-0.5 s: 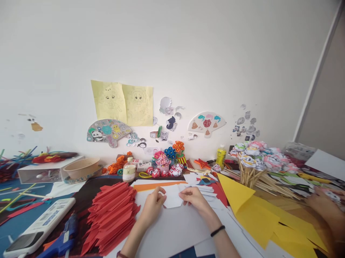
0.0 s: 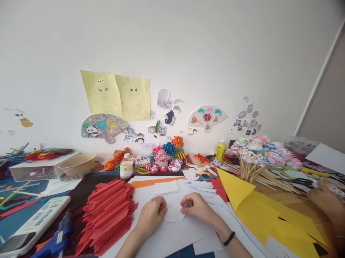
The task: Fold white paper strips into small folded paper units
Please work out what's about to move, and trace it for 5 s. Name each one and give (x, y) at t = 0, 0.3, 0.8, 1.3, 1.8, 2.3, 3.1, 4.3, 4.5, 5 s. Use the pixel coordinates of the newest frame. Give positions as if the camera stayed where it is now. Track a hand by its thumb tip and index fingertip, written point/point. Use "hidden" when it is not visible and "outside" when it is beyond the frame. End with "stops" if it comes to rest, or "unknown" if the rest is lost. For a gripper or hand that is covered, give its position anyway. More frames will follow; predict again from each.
white folded paper piece: (174, 209) (175, 210) (175, 212) (174, 215) (176, 217) (177, 219) (175, 218) (175, 218) (174, 217) (177, 199)
left hand: (163, 209)/(165, 209) (165, 210)/(169, 208) (164, 208)/(168, 208) (166, 210)/(169, 211) (168, 211)/(169, 216) (170, 214)/(170, 217) (170, 215)/(169, 218) (166, 213)/(169, 213) (167, 212)/(170, 213) (172, 202)/(170, 194)
right hand: (182, 211)/(181, 207) (179, 208)/(179, 207) (181, 211)/(177, 204) (181, 210)/(178, 209) (181, 208)/(177, 211) (182, 208)/(179, 213) (181, 211)/(181, 215) (183, 211)/(178, 214) (178, 213)/(178, 215) (179, 201)/(179, 206)

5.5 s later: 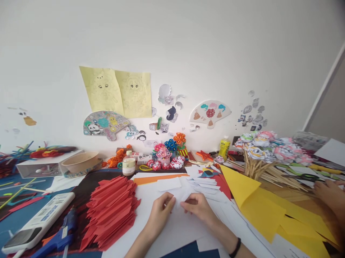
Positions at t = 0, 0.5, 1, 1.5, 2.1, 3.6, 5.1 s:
white folded paper piece: (180, 196) (180, 201) (178, 200) (177, 207) (177, 212) stops
left hand: (177, 198)/(177, 206) (180, 209)/(176, 211) (177, 208)/(171, 212) (172, 213)/(169, 209) (170, 213)/(172, 208) (169, 207)/(169, 211) (169, 206)/(171, 209)
right hand: (181, 202)/(183, 206) (182, 204)/(183, 209) (185, 200)/(183, 212) (184, 204)/(185, 207) (182, 212)/(182, 208) (184, 205)/(184, 207) (185, 208)/(183, 208)

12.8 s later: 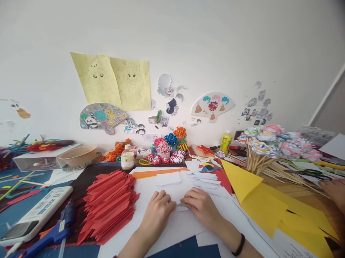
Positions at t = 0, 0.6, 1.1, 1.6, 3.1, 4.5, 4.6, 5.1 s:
left hand: (175, 204)/(176, 207) (174, 204)/(174, 210) (173, 204)/(170, 212) (172, 207)/(170, 214) (166, 209)/(169, 213) (171, 205)/(174, 207) (172, 206)/(172, 209) (173, 214)/(172, 217)
right hand: (184, 201)/(180, 203) (183, 204)/(181, 208) (184, 204)/(182, 209) (184, 205)/(179, 208) (187, 203)/(181, 204) (186, 204)/(185, 207) (187, 203)/(185, 208) (191, 208)/(185, 214)

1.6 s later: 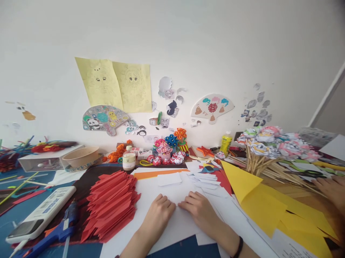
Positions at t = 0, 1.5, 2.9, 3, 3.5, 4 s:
left hand: (173, 207)/(171, 213) (167, 208)/(170, 213) (172, 205)/(174, 206) (173, 205)/(172, 209) (174, 214)/(172, 216) (173, 203)/(172, 208)
right hand: (184, 205)/(179, 207) (188, 203)/(181, 204) (186, 203)/(185, 207) (187, 203)/(186, 208) (191, 208)/(186, 213) (189, 203)/(189, 208)

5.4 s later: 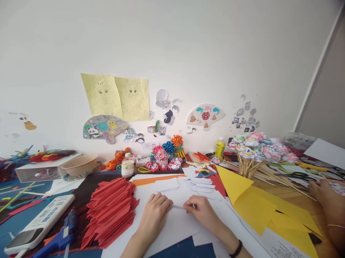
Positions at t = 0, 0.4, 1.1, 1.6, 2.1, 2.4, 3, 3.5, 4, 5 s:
right hand: (184, 205)/(184, 210) (183, 205)/(184, 210) (183, 207)/(183, 212) (183, 209)/(184, 212) (184, 209)/(183, 211) (183, 209)/(183, 210) (183, 209)/(183, 211) (182, 208)/(182, 209) (183, 206)/(182, 207) (183, 202)/(181, 204)

